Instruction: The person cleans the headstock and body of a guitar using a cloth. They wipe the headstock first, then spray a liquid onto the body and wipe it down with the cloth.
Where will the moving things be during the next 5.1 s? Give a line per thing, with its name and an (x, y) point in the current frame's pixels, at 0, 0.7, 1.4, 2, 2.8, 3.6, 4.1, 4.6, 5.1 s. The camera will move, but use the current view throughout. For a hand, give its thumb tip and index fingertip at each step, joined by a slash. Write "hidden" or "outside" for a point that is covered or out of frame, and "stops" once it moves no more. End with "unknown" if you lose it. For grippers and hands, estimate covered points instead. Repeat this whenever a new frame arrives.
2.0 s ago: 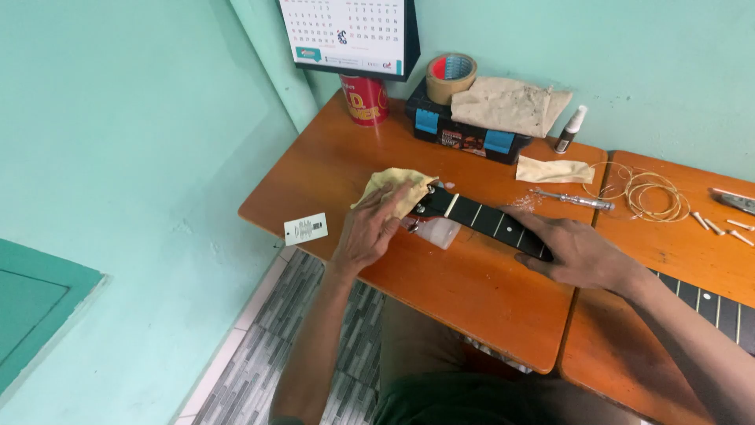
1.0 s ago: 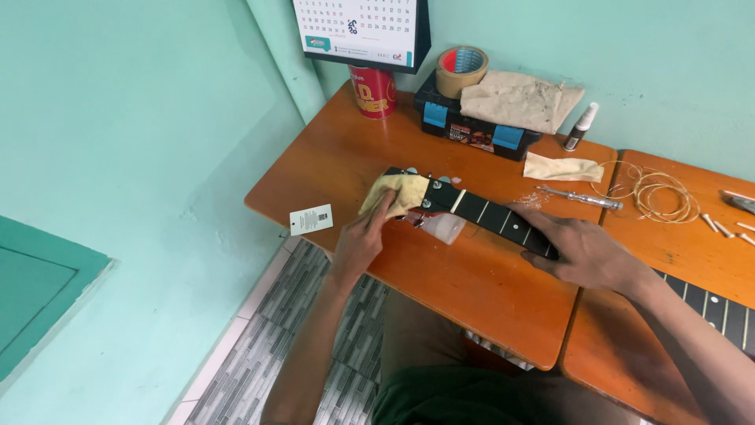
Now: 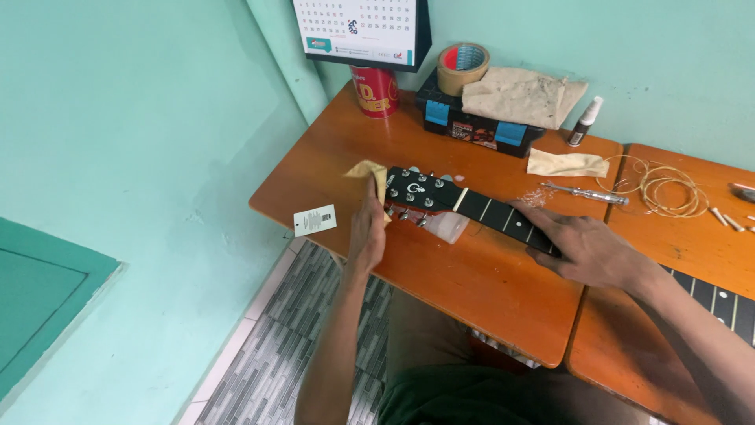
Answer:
yellow cleaning cloth: (372, 177) (373, 174) (392, 230) (395, 231) (405, 234) stops
left hand: (374, 201)/(372, 174) (373, 196)/(378, 173) (381, 218)/(376, 210) (379, 218)/(378, 205) (381, 209)/(392, 217) (389, 211)/(400, 209) (381, 208)/(396, 205) (381, 209)/(398, 217) (380, 206)/(398, 205)

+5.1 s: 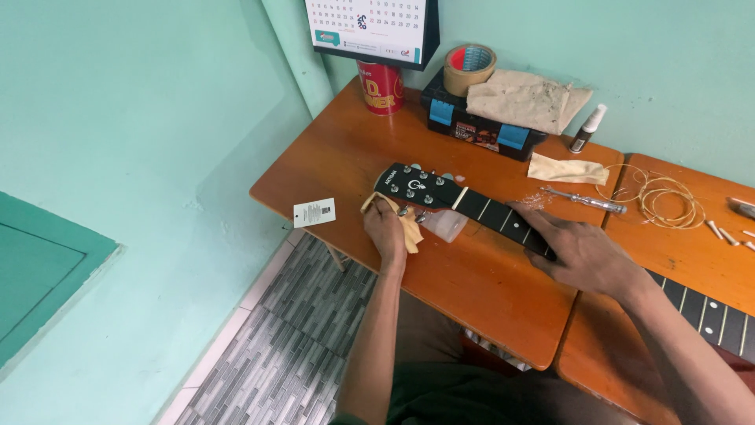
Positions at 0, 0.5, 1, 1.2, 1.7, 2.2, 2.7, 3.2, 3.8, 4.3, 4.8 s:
left hand: (380, 201)/(398, 201) (382, 201)/(397, 201) (396, 213)/(407, 210) (391, 232)/(411, 226) (401, 216)/(411, 212) (403, 209)/(410, 214) (404, 209)/(413, 203) (401, 209)/(410, 202) (392, 205)/(412, 207) (390, 206)/(412, 207) (395, 236)/(402, 233)

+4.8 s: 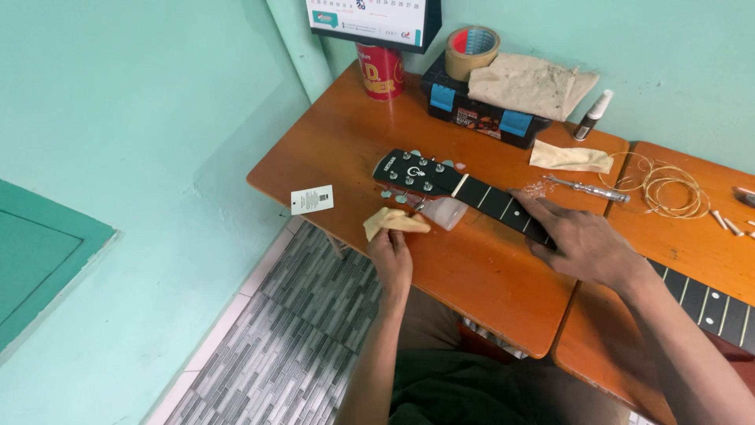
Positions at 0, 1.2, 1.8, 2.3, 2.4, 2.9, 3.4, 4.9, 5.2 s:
yellow cleaning cloth: (395, 222) (427, 209) (399, 220) (423, 209) (424, 211) (425, 210) (418, 208) (429, 211) (433, 209)
left hand: (395, 224)/(403, 221) (419, 202)/(431, 201) (411, 218)/(389, 210) (422, 203)/(431, 200) (426, 206)/(429, 198) (422, 203)/(437, 206) (427, 204)/(436, 208) (422, 201)/(437, 209) (412, 197)/(434, 222)

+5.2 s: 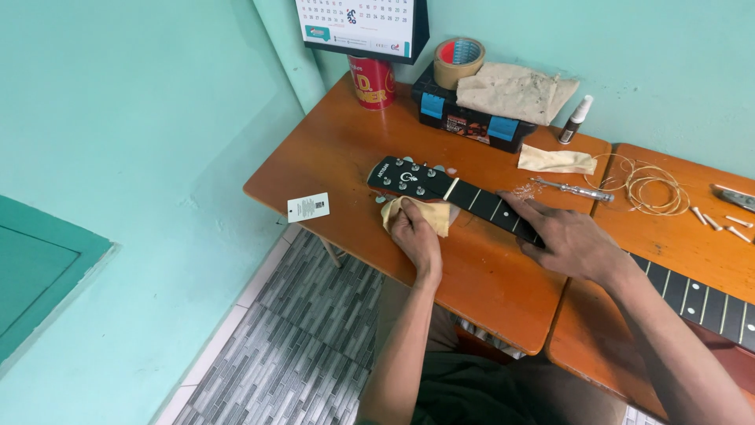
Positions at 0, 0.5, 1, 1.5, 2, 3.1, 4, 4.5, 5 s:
yellow cleaning cloth: (425, 214) (423, 214) (418, 216) (424, 219) (424, 217) (420, 221) (502, 177) (466, 171) (452, 173)
acoustic guitar: (505, 216) (505, 216) (505, 216) (506, 216) (504, 216) (506, 217) (550, 235) (531, 228) (512, 220)
left hand: (404, 203)/(426, 226) (406, 202)/(431, 220) (402, 206)/(425, 219) (408, 208)/(429, 220) (413, 207)/(425, 216) (405, 207)/(421, 224) (409, 208)/(413, 203) (362, 160)/(382, 154) (364, 162)/(386, 155)
right hand: (525, 244)/(503, 191) (523, 244)/(503, 191) (522, 243)/(503, 191) (525, 241)/(507, 193) (525, 244)/(503, 190) (520, 244)/(504, 192) (528, 168)/(534, 165) (466, 165)/(465, 159) (448, 155)/(448, 163)

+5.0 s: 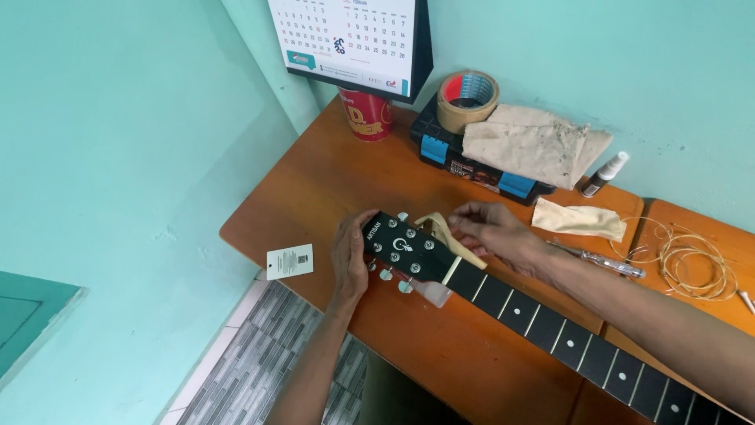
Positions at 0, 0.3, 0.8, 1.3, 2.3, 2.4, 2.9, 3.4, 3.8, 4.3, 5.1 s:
yellow cleaning cloth: (451, 238) (451, 246) (443, 238) (447, 244) (460, 222) (469, 226) (463, 220) (467, 218) (460, 185) (452, 229) (446, 246)
right hand: (447, 221)/(448, 223) (420, 231)/(431, 243) (449, 236)/(431, 228) (447, 226)/(446, 230) (463, 206)/(456, 212) (466, 205)/(467, 198) (462, 209)/(466, 196) (466, 201)/(469, 197) (475, 187)/(468, 189) (483, 185)/(466, 242) (434, 241)/(443, 219)

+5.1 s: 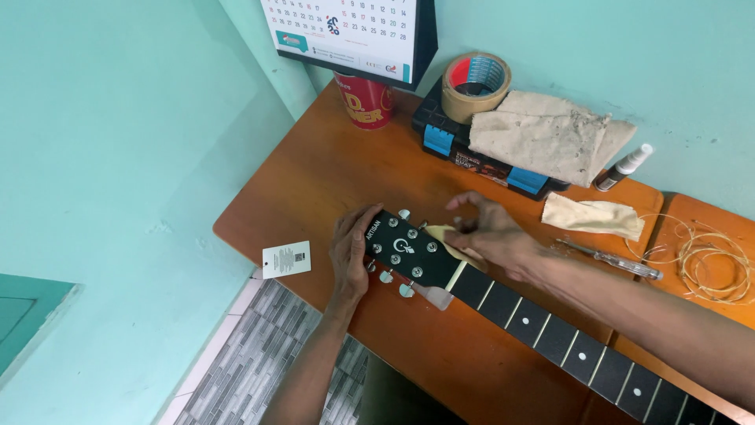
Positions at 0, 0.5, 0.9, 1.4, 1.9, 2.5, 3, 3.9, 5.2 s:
yellow cleaning cloth: (451, 243) (448, 242) (443, 242) (434, 236) (439, 238) (440, 239) (430, 231) (439, 237) (432, 231)
left hand: (352, 230)/(379, 206) (355, 230)/(382, 205) (340, 225)/(380, 206) (330, 214)/(394, 209) (328, 207)/(392, 208) (324, 201)/(389, 203) (339, 209)/(392, 208) stops
right hand: (439, 238)/(448, 214) (433, 234)/(443, 207) (429, 233)/(436, 211) (428, 231)/(431, 207) (426, 231)/(432, 207) (430, 234)/(434, 213) (419, 224)/(421, 203) (424, 233)/(427, 208) (409, 221)/(412, 197)

